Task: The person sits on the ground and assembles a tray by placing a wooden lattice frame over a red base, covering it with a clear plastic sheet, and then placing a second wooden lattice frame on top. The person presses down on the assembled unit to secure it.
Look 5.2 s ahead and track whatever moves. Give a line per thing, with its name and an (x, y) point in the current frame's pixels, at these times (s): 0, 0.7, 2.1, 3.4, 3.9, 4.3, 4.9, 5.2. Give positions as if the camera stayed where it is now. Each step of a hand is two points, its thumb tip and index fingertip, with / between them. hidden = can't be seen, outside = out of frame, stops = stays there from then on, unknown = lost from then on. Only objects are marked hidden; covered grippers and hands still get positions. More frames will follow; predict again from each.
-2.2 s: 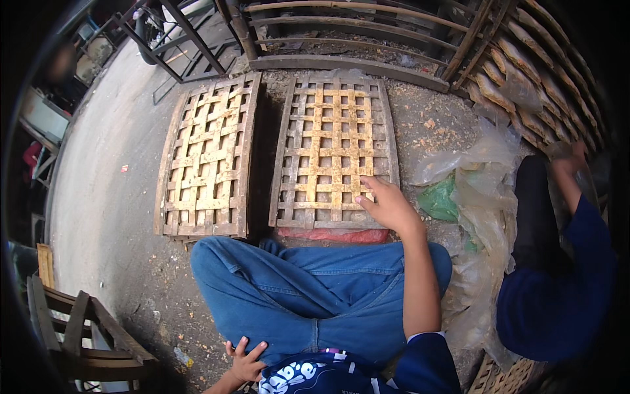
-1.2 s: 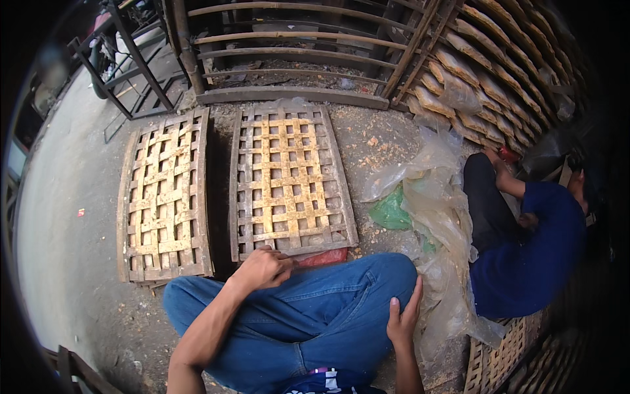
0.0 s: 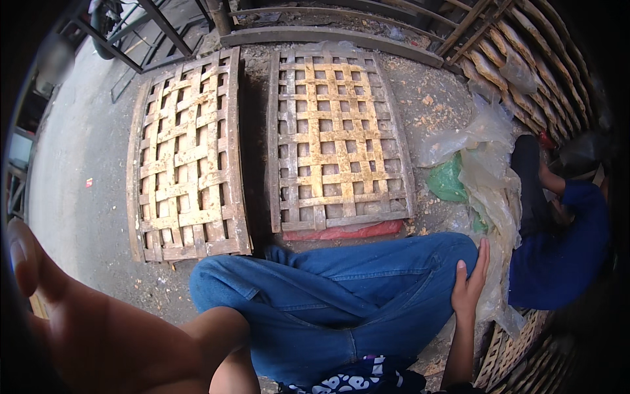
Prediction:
right hand: (462, 259)/(483, 236) (398, 160)/(413, 141) (329, 157)/(316, 133) (341, 230)/(340, 200) (342, 230)/(339, 204) (341, 231)/(339, 206) (342, 229)/(341, 204) (375, 180)/(386, 154)

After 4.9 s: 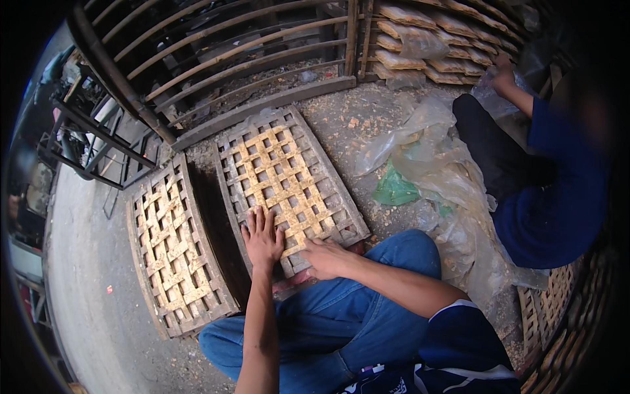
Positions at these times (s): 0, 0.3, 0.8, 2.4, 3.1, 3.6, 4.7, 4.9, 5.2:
clear plastic sheet: (428, 148) (428, 148) (428, 148) (428, 148) (428, 148) (428, 148) (428, 148) (428, 148) (428, 125)
left hand: (281, 228)/(271, 211) (280, 227)/(271, 209) (284, 227)/(272, 209) (285, 230)/(273, 211) (283, 228)/(272, 209) (283, 228)/(271, 208) (265, 251)/(273, 259) (274, 240)/(278, 242) (285, 243)/(286, 241)
right hand: (313, 272)/(306, 252) (323, 221)/(325, 195) (328, 171)/(327, 147) (307, 200)/(300, 179) (324, 167)/(327, 146) (295, 207)/(287, 187) (387, 181)/(405, 158) (407, 185)/(418, 156) (413, 140)/(419, 138)

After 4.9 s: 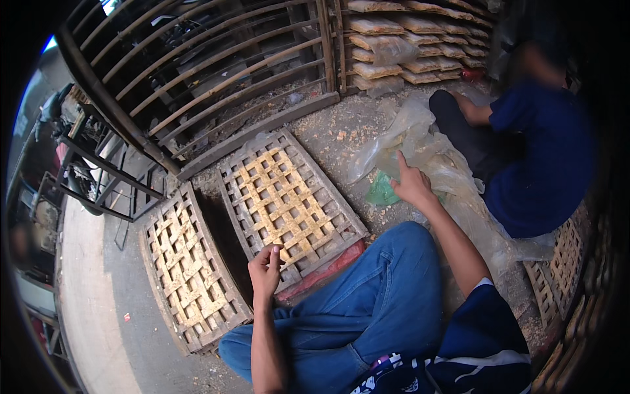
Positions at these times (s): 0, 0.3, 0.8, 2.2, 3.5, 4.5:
clear plastic sheet: (413, 138) (410, 126) (404, 61) (305, 214) (293, 216) (291, 207)
left hand: (279, 249)/(284, 251) (290, 251)/(291, 250) (284, 249)/(284, 244) (253, 244)/(268, 247) (249, 246)/(278, 241) (266, 250)/(279, 247)
right hand: (394, 183)/(401, 155) (393, 141)/(399, 138) outside (339, 197)/(341, 195) (323, 164)/(320, 161) (336, 192)/(345, 194)

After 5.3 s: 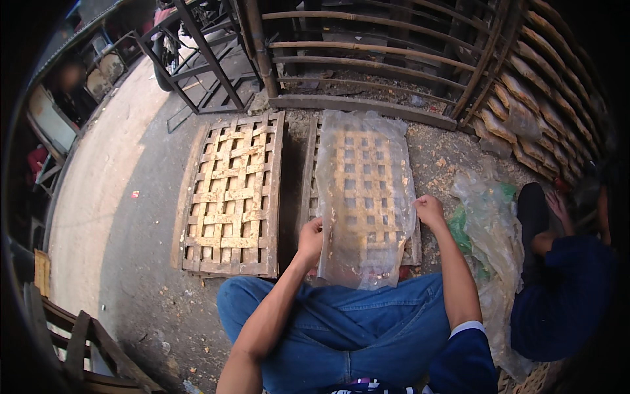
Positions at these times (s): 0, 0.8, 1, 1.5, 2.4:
left hand: (335, 226)/(338, 224) (290, 213)/(290, 203) (313, 220)/(305, 219) (308, 213)/(307, 208) (326, 238)/(315, 217)
right hand: (413, 202)/(416, 206) (428, 202)/(431, 207) (422, 200)/(425, 205) (424, 203)/(427, 205) (399, 203)/(401, 182)

